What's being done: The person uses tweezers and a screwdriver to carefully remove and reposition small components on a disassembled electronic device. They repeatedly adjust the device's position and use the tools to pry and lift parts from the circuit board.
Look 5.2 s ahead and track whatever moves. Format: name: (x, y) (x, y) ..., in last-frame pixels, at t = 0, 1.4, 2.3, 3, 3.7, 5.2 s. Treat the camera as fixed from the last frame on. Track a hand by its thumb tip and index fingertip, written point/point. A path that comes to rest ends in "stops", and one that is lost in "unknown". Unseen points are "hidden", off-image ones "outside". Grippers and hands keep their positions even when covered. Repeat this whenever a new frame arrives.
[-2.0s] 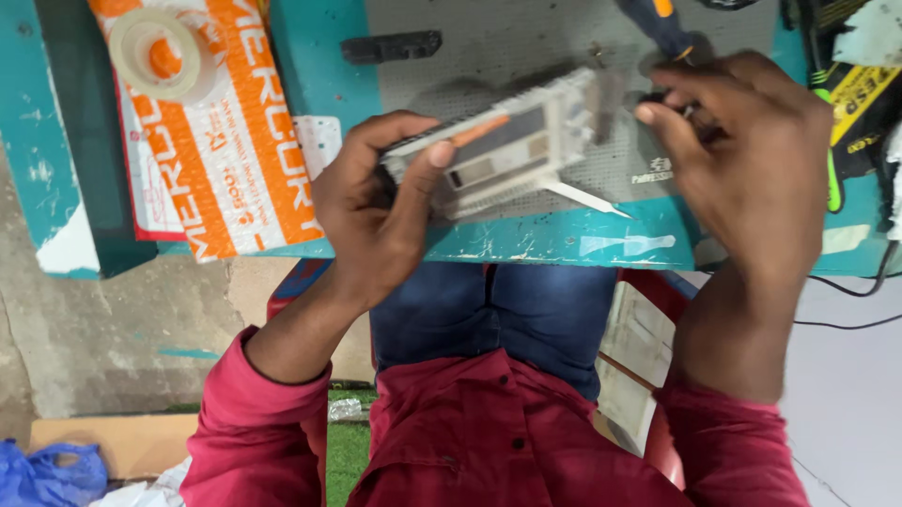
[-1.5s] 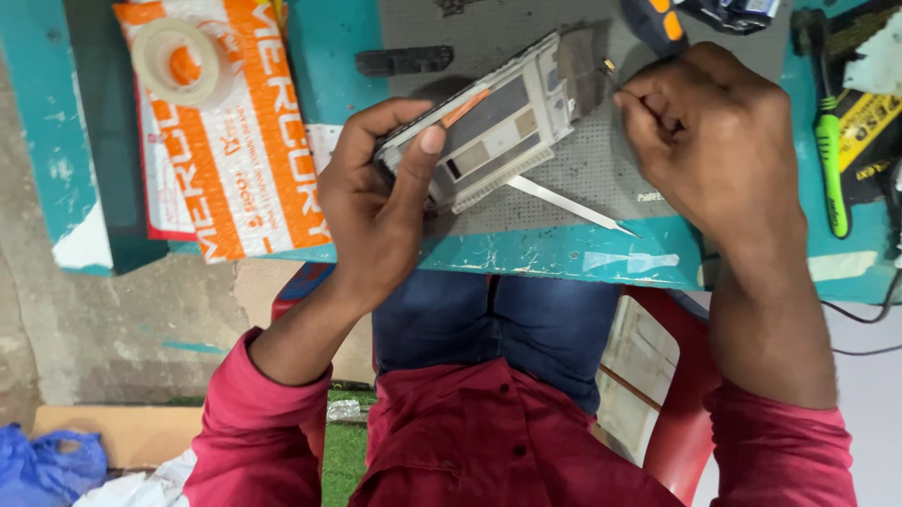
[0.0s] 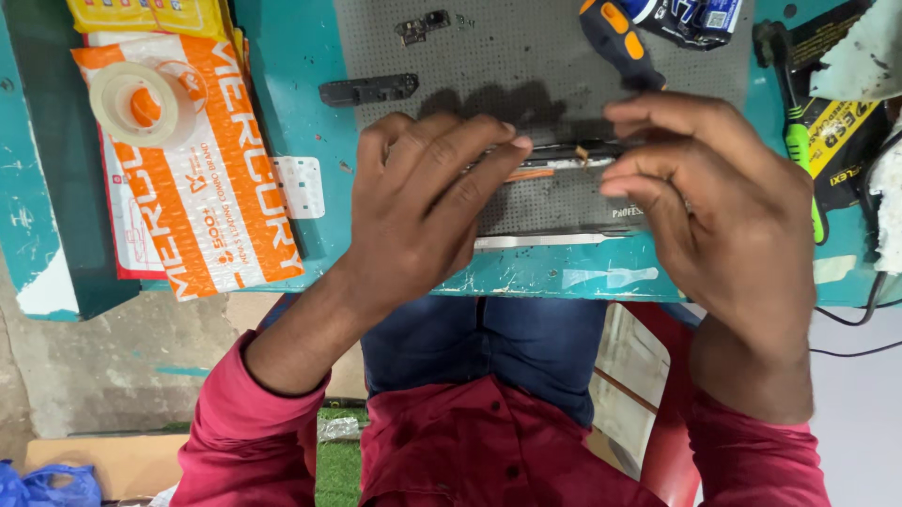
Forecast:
disassembled smartphone: (528, 159) (548, 150) (548, 158) (532, 156) (532, 156) (562, 159)
small flex cable with gold tip: (589, 155) (573, 159) hidden (517, 198) (527, 210) (620, 163)
left hand: (480, 178)/(517, 140) (501, 175)/(537, 128) (495, 199)/(530, 148) (514, 203)/(499, 193) (533, 213)/(504, 206) (530, 204)/(560, 171)
right hand: (607, 173)/(618, 164) (589, 168)/(626, 176) (569, 202)/(575, 190) (512, 219)/(526, 198) (536, 226)/(548, 210) (642, 182)/(614, 185)

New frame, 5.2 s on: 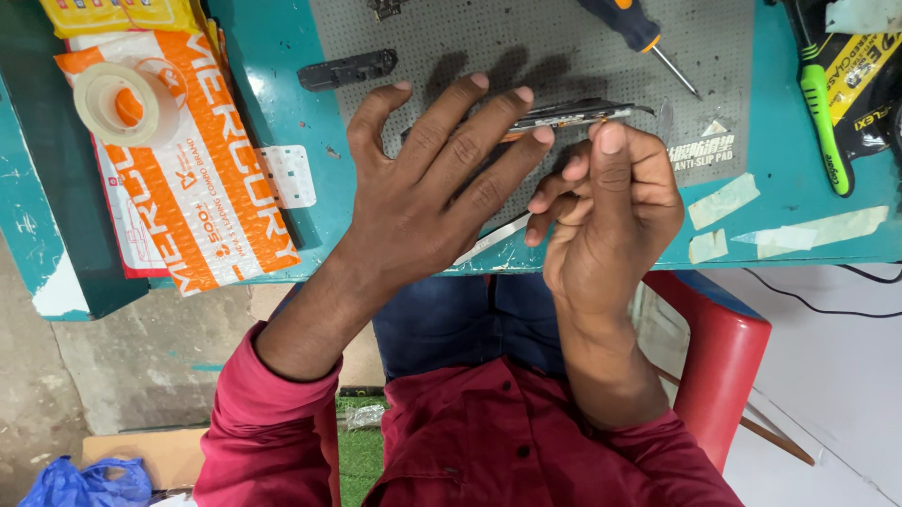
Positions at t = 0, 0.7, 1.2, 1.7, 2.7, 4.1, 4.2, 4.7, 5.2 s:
disassembled smartphone: (533, 121) (530, 128) (537, 127) (527, 127) (515, 129) stops
small flex cable with gold tip: (599, 121) (598, 125) (584, 149) (569, 156) (532, 155) (537, 159) (537, 159) (533, 166) (531, 158)
left hand: (506, 172)/(532, 134) (511, 170)/(536, 133) (516, 171)/(524, 145) (506, 173)/(505, 165) (502, 162)/(486, 150) (493, 171)/(489, 159) (500, 171)/(485, 160) (484, 159)/(484, 159) (479, 160)/(482, 158)
right hand: (621, 138)/(595, 145) (614, 142)/(587, 152) (606, 162)/(584, 176) (591, 167)/(571, 183) (550, 172)/(559, 153) (566, 160)/(556, 163) (564, 160)/(554, 164) (559, 167)/(552, 168) (559, 158)/(548, 161)

